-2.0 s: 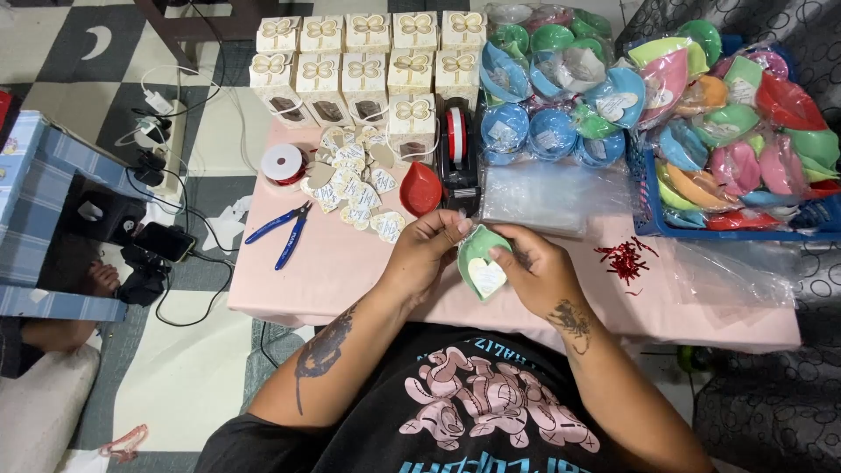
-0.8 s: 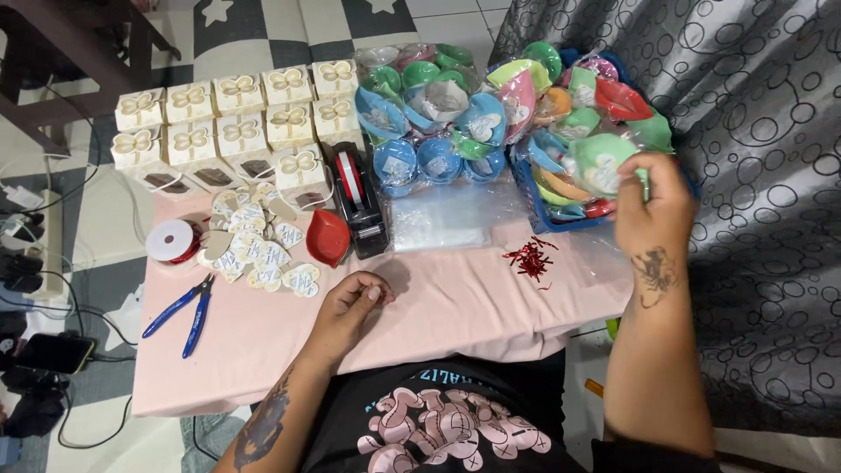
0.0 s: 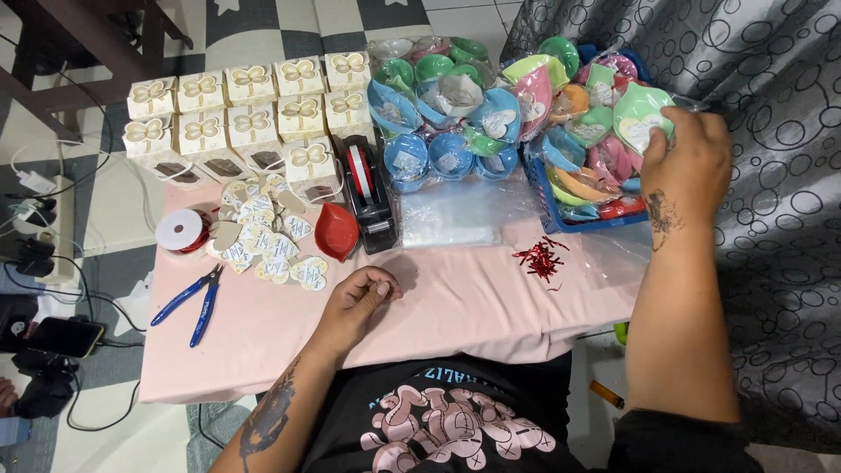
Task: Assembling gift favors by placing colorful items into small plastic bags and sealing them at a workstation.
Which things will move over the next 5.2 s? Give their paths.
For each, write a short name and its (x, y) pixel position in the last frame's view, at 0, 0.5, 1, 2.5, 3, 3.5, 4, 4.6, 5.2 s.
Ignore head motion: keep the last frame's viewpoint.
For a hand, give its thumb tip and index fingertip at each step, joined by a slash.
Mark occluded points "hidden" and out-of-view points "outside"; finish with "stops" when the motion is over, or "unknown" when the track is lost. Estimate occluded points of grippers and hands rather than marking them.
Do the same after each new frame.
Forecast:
bagged green leaf dish with heart tag: (641, 117) (616, 97) (612, 92) stops
clear plastic bag: hidden hidden hidden (423, 270) (392, 276) (389, 277) (391, 282) (367, 285) (323, 279)
left hand: (385, 286)/(395, 288) (386, 286)/(395, 287) (391, 286)/(397, 284) (392, 277)/(390, 281) (375, 268)/(379, 273) (360, 271)/(370, 259) (364, 282)/(367, 290) (395, 343)/(357, 256) (318, 272)/(330, 256)
right hand: (660, 132)/(664, 112) (623, 98)/(632, 82) (441, 231)/(441, 210) (445, 249)/(456, 223) (501, 192)/(493, 188) (458, 227)/(466, 210) (427, 278)/(430, 256) (405, 277)/(406, 257) (353, 312)/(347, 240)

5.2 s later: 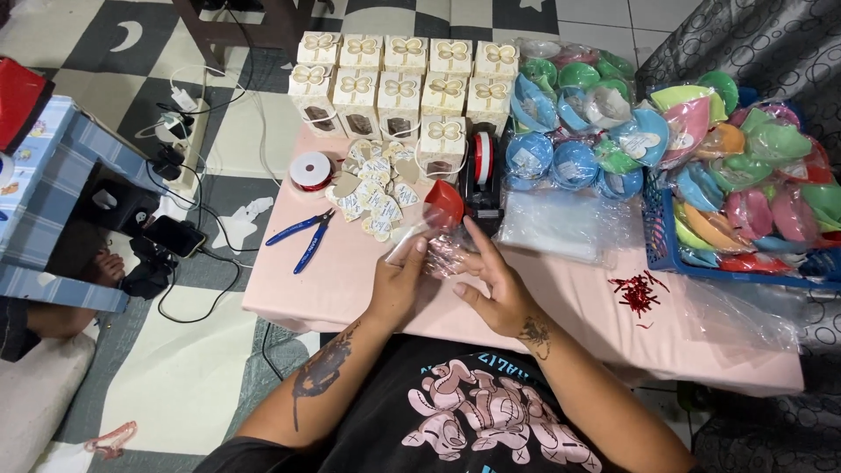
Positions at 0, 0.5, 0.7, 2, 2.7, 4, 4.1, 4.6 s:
clear plastic bag: (431, 247) (395, 234) (394, 231) (395, 228) (426, 239) (480, 256) (480, 255) (492, 260)
red leaf-shaped dish: (444, 205) (443, 202) (445, 202) (469, 221) (489, 246) (470, 252) (470, 251) (490, 261)
left hand: (425, 239)/(438, 228) (388, 226)/(407, 221) (385, 227)/(404, 222) (370, 216)/(389, 219) (418, 218)/(433, 225) (487, 256)/(479, 242) (491, 259)/(480, 244) (466, 254)/(476, 235)
right hand: (455, 284)/(467, 216) (445, 237)/(446, 238) (445, 232)/(442, 227) (484, 251)/(473, 251) (509, 272)/(494, 274) (509, 273)/(507, 260) (508, 273)/(506, 260) (532, 260)/(529, 258)

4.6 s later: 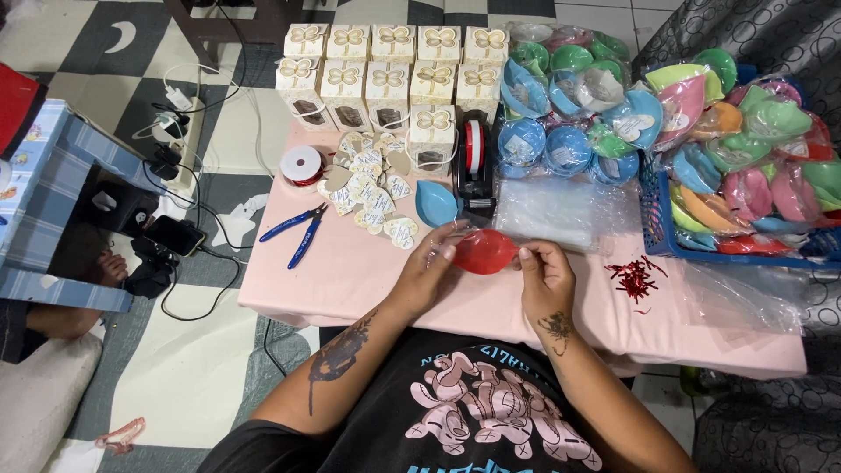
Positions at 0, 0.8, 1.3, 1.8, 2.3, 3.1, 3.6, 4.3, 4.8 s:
clear plastic bag: (484, 250) (482, 248) (479, 258) (478, 264) (476, 265) (473, 266) (473, 266) (476, 264) (499, 268)
red leaf-shaped dish: (482, 251) (477, 248) (474, 259) (472, 264) (470, 265) (468, 266) (467, 266) (469, 268) (483, 278)
heart-shaped paper tag: (401, 233) (401, 233) (401, 233) (404, 232) (406, 232) (406, 235) (405, 235) (444, 233) (506, 249)
left hand: (455, 244)/(467, 224) (463, 251)/(465, 225) (454, 252)/(472, 232) (413, 236)/(409, 221) (415, 243)/(402, 226) (391, 232)/(400, 215) (399, 234)/(400, 233) (445, 235)/(444, 240) (509, 268)/(506, 263)
right hand: (525, 248)/(522, 247) (503, 259)/(510, 238) (517, 254)/(511, 245) (511, 253)/(505, 248) (510, 254)/(503, 248) (506, 253)/(501, 247) (506, 253)/(501, 247) (510, 256)/(524, 239) (514, 254)/(508, 256)

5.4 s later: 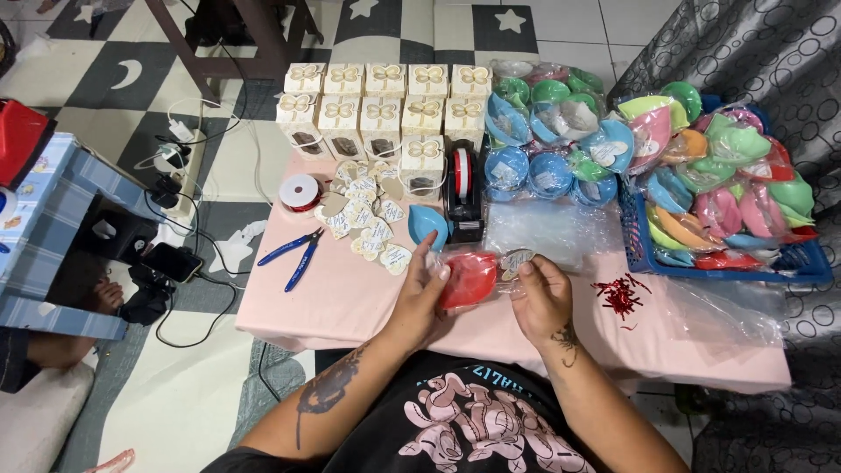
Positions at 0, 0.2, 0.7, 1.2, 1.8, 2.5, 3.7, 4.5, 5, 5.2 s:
clear plastic bag: (485, 276) (489, 266) (488, 266) (484, 271) (479, 276) (474, 273) (489, 293) (479, 295) (487, 291) (488, 293)
red leaf-shaped dish: (467, 280) (464, 273) (467, 268) (471, 273) (473, 279) (470, 275) (484, 300) (478, 301) (487, 294) (486, 299)
heart-shaped paper tag: (516, 264) (543, 247) (532, 257) (516, 261) (497, 267) (475, 273) (485, 299) (478, 297) (488, 292) (487, 296)
left hand: (447, 265)/(436, 231) (453, 263)/(464, 241) (463, 267)/(465, 241) (466, 269)/(468, 246) (462, 265)/(469, 246) (463, 263)/(471, 244) (490, 277)/(495, 282) (484, 266)/(496, 277) (481, 261)/(490, 268) (483, 266)/(490, 272)
right hand: (529, 265)/(523, 272) (558, 249)/(550, 249) (544, 259)/(553, 244) (533, 262)/(534, 252) (513, 262)/(509, 253) (500, 277)/(494, 250) (512, 278)/(519, 255) (497, 281)/(500, 269) (515, 268)/(515, 265) (504, 272)/(503, 265)

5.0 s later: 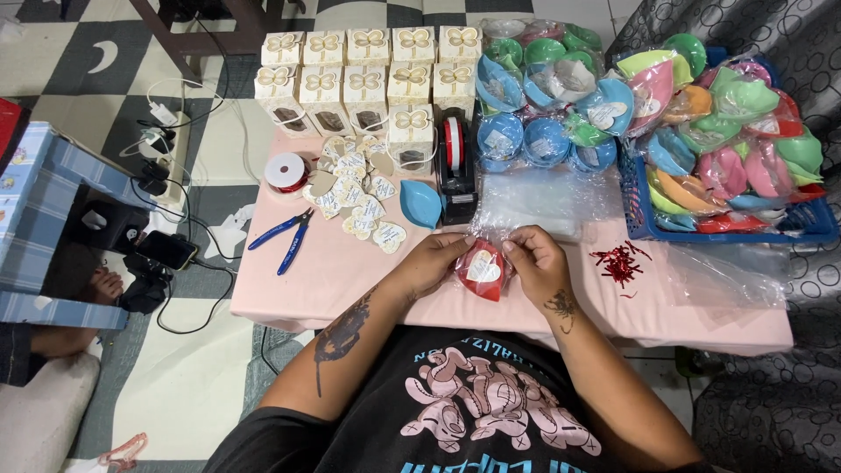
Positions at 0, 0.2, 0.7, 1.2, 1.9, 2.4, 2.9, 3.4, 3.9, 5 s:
clear plastic bag: (482, 265) (483, 268) (476, 274) (467, 276) (464, 269) (463, 273) (462, 274) (462, 275) (463, 277) (457, 281)
red leaf-shaped dish: (482, 269) (482, 274) (471, 283) (462, 283) (459, 277) (459, 281) (458, 282) (458, 283) (458, 286) (451, 288)
heart-shaped paper tag: (484, 267) (482, 271) (470, 282) (462, 290) (459, 282) (459, 285) (458, 284) (457, 284) stops
left hand: (475, 236)/(485, 243) (477, 241)/(485, 247) (479, 249)/(489, 256) (481, 272)/(476, 265) (478, 261)/(475, 255) (475, 263)/(476, 258) (479, 263)/(483, 257) (477, 264)/(484, 256) (476, 263)/(482, 262) (475, 266)/(480, 264)
right hand: (510, 241)/(510, 239) (499, 246)/(498, 239) (492, 255)/(492, 229) (490, 237)/(486, 238) (487, 250)/(491, 238) (489, 247)/(491, 235) (493, 246)/(484, 229) (488, 242)/(485, 239) stops

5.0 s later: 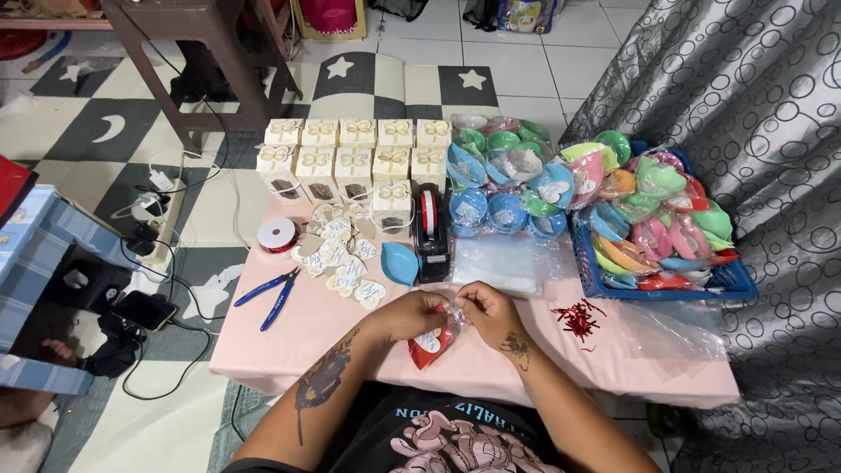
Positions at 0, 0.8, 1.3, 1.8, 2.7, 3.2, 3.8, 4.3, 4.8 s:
clear plastic bag: (434, 336) (434, 333) (434, 334) (439, 336) (448, 273) (449, 294) (454, 296) (446, 298) (449, 303)
red leaf-shaped dish: (428, 343) (429, 341) (429, 342) (431, 343) (442, 281) (443, 303) (447, 305) stops
heart-shaped paper tag: (428, 340) (429, 340) (429, 341) (430, 343) (445, 285) (444, 307) (448, 310) (440, 310) (448, 309)
left hand: (450, 322)/(456, 320) (449, 321)/(455, 318) (447, 322)/(453, 319) (448, 323)/(455, 316) (462, 263)/(465, 256) (472, 294)/(470, 284) (477, 296)/(470, 285) (464, 296)/(466, 291) (469, 296)/(470, 292)
right hand: (460, 298)/(457, 296) (461, 297)/(458, 296) (466, 298)/(462, 296) (471, 295)/(464, 288) (482, 243)/(479, 225) (480, 266)/(475, 244) (477, 262)/(473, 256) (476, 291)/(468, 265) (478, 273)/(473, 272)

